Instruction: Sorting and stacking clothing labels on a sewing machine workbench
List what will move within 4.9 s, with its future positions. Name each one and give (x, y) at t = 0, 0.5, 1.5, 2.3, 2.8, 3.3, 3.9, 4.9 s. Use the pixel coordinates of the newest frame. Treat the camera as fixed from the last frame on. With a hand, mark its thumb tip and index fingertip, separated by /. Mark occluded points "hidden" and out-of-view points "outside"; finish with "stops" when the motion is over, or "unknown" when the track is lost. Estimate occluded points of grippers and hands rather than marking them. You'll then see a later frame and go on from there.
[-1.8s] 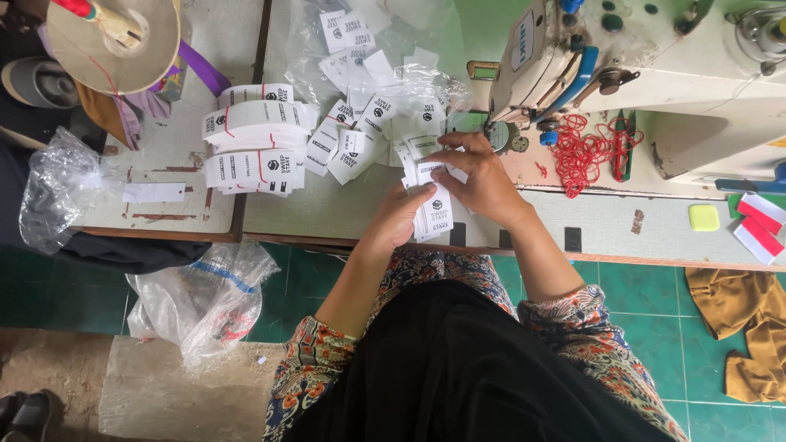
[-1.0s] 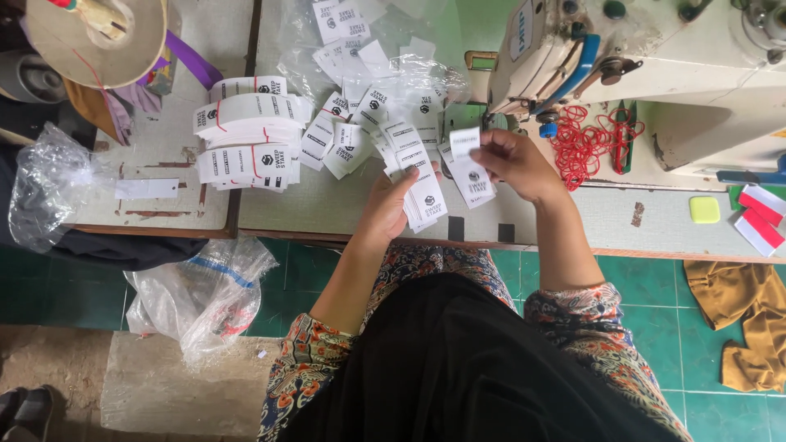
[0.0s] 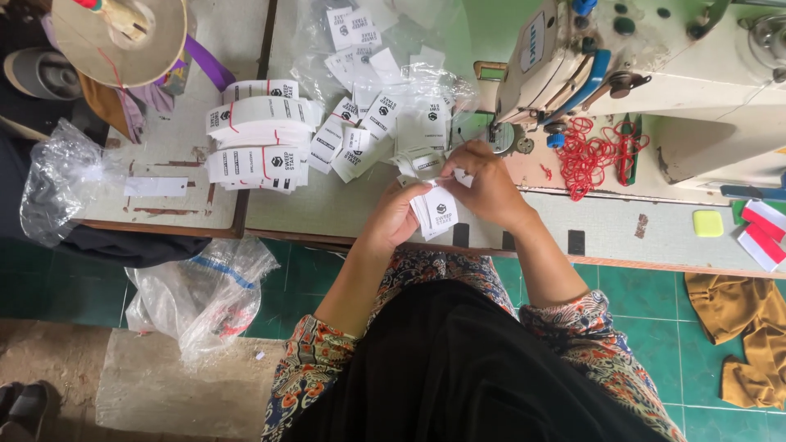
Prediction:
stack of white clothing labels: (427, 196) (424, 188) (428, 188) (419, 184) (417, 184) (420, 188) (417, 190) (424, 190)
white printed clothing label: (434, 193) (483, 181) (470, 178) hidden hidden hidden hidden hidden
white printed clothing label: hidden (432, 189) (436, 189) (473, 179) (465, 176) (465, 176) hidden hidden
white printed clothing label: hidden hidden hidden (424, 184) (423, 185) (425, 186) (477, 175) hidden
right hand: (442, 181)/(444, 174) (490, 167)/(487, 165) (443, 177)/(439, 169) (477, 161)/(478, 149) (468, 188)/(483, 155) (441, 184)/(435, 166) (480, 163)/(479, 158) (442, 182)/(439, 162)

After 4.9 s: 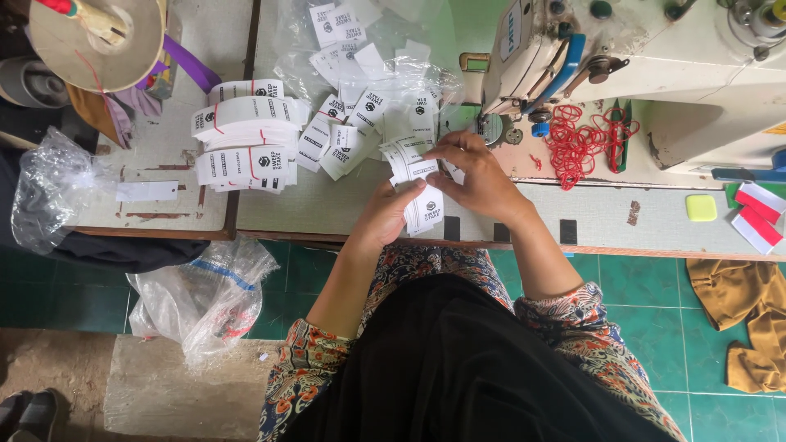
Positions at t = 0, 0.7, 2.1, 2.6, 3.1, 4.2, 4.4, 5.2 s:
stack of white clothing labels: (415, 187) (411, 189) (409, 189) (406, 189) (401, 189) (393, 179) (397, 177) (404, 181)
white printed clothing label: hidden hidden (430, 161) (422, 167) (419, 170) (414, 162) (416, 161) (463, 173)
left hand: (425, 181)/(428, 170) (426, 179)/(428, 172) (424, 182)/(421, 169) (423, 181)/(420, 169) (422, 178)/(413, 164) (410, 173)/(403, 164) (414, 170)/(406, 163) (425, 173)/(417, 162)
right hand: (431, 178)/(427, 158) (439, 161)/(441, 151) (440, 161)/(445, 138) (427, 175)/(431, 161) (427, 179)/(428, 157) (460, 162)/(463, 154) (473, 170)/(477, 154) (481, 177)/(482, 148)

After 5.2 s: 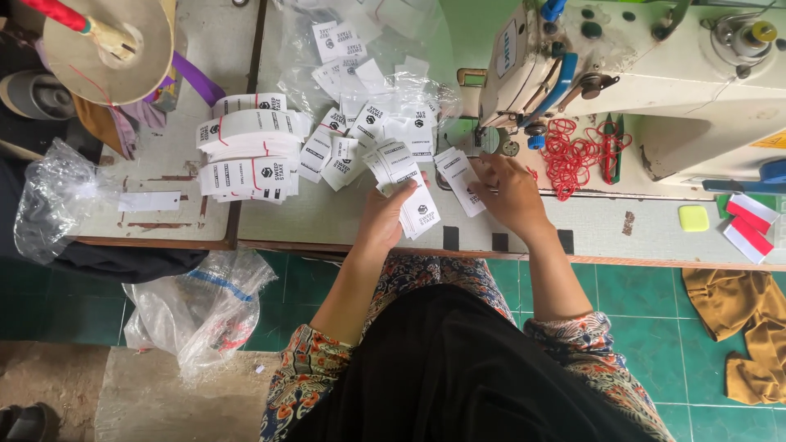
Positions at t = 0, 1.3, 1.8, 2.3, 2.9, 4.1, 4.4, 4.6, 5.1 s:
white printed clothing label: (409, 189) (465, 182) (459, 169) stops
left hand: (425, 182)/(417, 170) (406, 173)/(414, 165) (405, 171)/(407, 164) (414, 173)/(413, 169) (405, 168)/(412, 165) (410, 172)/(417, 163) (417, 176)/(417, 164) (420, 181)/(419, 168) (415, 173)/(417, 162)
right hand: (480, 185)/(481, 157) (468, 167)/(471, 162) (417, 197)/(427, 168) (422, 198)/(427, 176) (410, 197)/(422, 170) (426, 189)/(421, 175) (421, 192)/(421, 176) (423, 188)/(419, 177) (427, 187)/(428, 187)

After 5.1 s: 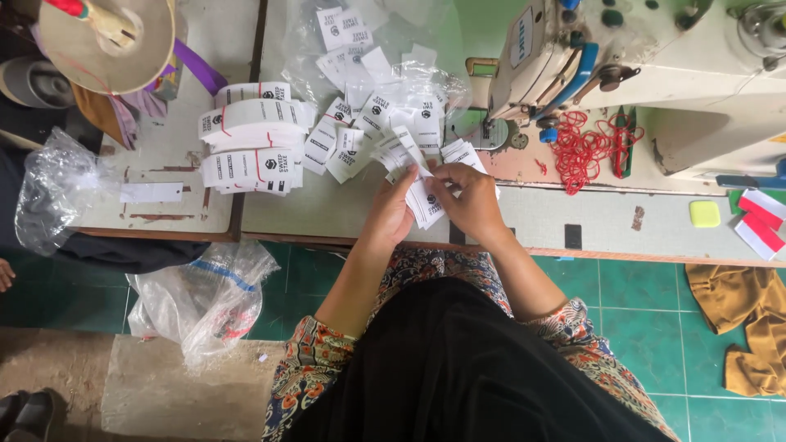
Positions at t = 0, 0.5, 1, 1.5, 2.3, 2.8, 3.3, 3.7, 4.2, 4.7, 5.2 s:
stack of white clothing labels: (411, 180) (410, 184) (412, 185) (412, 184) (408, 182) (403, 186) (409, 185) (422, 194) (413, 188) (410, 181) (419, 188)
white printed clothing label: (415, 157) (425, 164) (430, 172) (437, 160) (421, 181) (474, 168) (468, 147) (468, 147) (468, 147) hidden hidden
white printed clothing label: hidden hidden hidden hidden hidden (410, 188) (415, 186) (429, 197) (478, 178) (458, 140) (458, 140)
left hand: (419, 166)/(422, 155) (425, 179)/(424, 166) (433, 189)/(431, 174) (437, 191)/(433, 172) (428, 180)/(424, 171) (409, 169)/(413, 157) (402, 160)/(416, 153) (408, 159)/(433, 161) (413, 172)/(422, 158) (416, 172)/(417, 162) (426, 178)/(429, 171)
right hand: (432, 181)/(433, 180) (429, 172)/(428, 186) (438, 155)/(433, 180) (440, 161)/(436, 178) (426, 187)/(433, 158) (480, 165)/(478, 148) (462, 169)/(463, 150) (429, 193)/(423, 167) (485, 158)/(474, 151) (428, 183)/(428, 160) (429, 171)/(430, 157)

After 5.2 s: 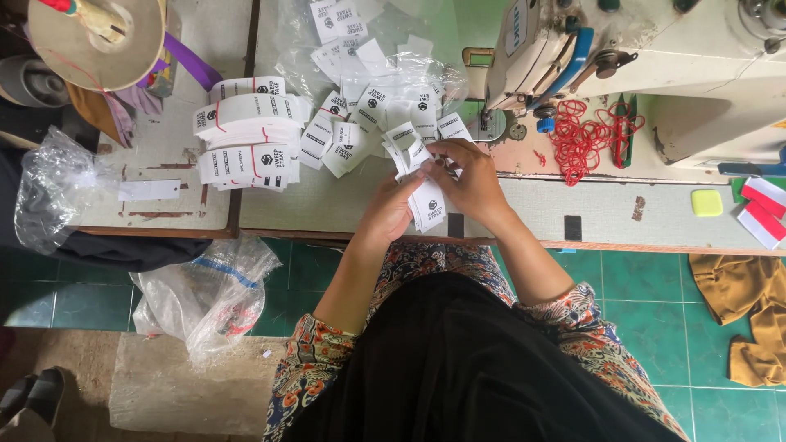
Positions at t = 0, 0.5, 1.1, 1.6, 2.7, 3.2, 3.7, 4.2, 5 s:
stack of white clothing labels: (418, 182) (416, 186) (416, 182) (418, 187) (416, 185) (418, 189) (412, 179) (400, 168) (413, 176)
white printed clothing label: (422, 182) (434, 178) (466, 159) (452, 128) (452, 128) hidden hidden hidden hidden
white printed clothing label: hidden hidden (429, 190) (432, 193) (424, 187) (425, 190) (470, 167) (461, 183) (461, 183)
white printed clothing label: hidden hidden hidden hidden hidden hidden (417, 181) (401, 163) (418, 177)
left hand: (425, 172)/(428, 164) (431, 171)/(435, 169) (412, 157)/(428, 151) (405, 158)/(421, 156) (401, 158)/(420, 155) (412, 158)/(422, 159) (410, 161)/(417, 148) (406, 158)/(408, 146) (420, 160)/(423, 157)
right hand: (427, 164)/(428, 150) (442, 155)/(440, 154) (462, 133)/(461, 122) (422, 181)/(421, 158) (419, 179)/(413, 153) (426, 166)/(421, 161) (480, 148)/(470, 130) (419, 199)/(426, 167) (418, 142)/(418, 122)

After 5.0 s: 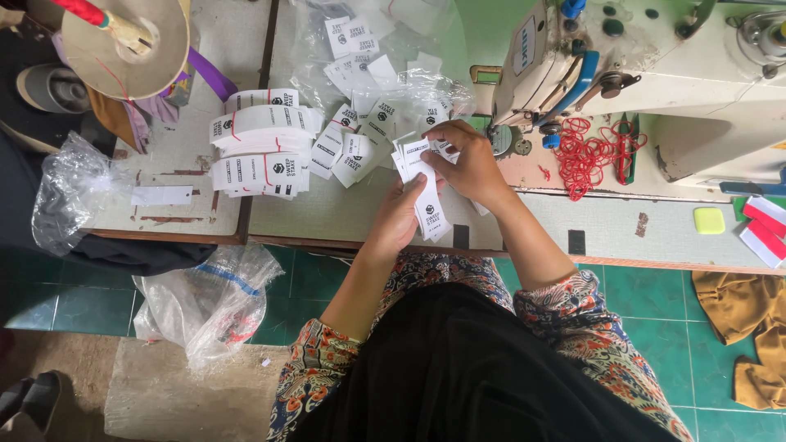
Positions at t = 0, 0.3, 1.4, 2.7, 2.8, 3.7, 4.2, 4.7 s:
stack of white clothing labels: (420, 188) (422, 195) (426, 204) (395, 182) (394, 184) (407, 183) (390, 179) (397, 175)
white printed clothing label: (425, 189) (426, 195) (445, 160) (474, 172) stops
left hand: (427, 173)/(430, 170) (428, 173)/(432, 173) (431, 176)/(430, 170) (376, 149)/(349, 140) (373, 147)/(344, 139) (415, 163)/(412, 173) (382, 157)/(393, 142) (376, 146)/(380, 130)
right hand: (426, 155)/(426, 136) (427, 158)/(428, 151) (451, 164)/(449, 158) (430, 210)/(410, 175) (427, 214)/(409, 175) (432, 182)/(419, 157) (422, 196)/(421, 174) (425, 187)/(423, 179)

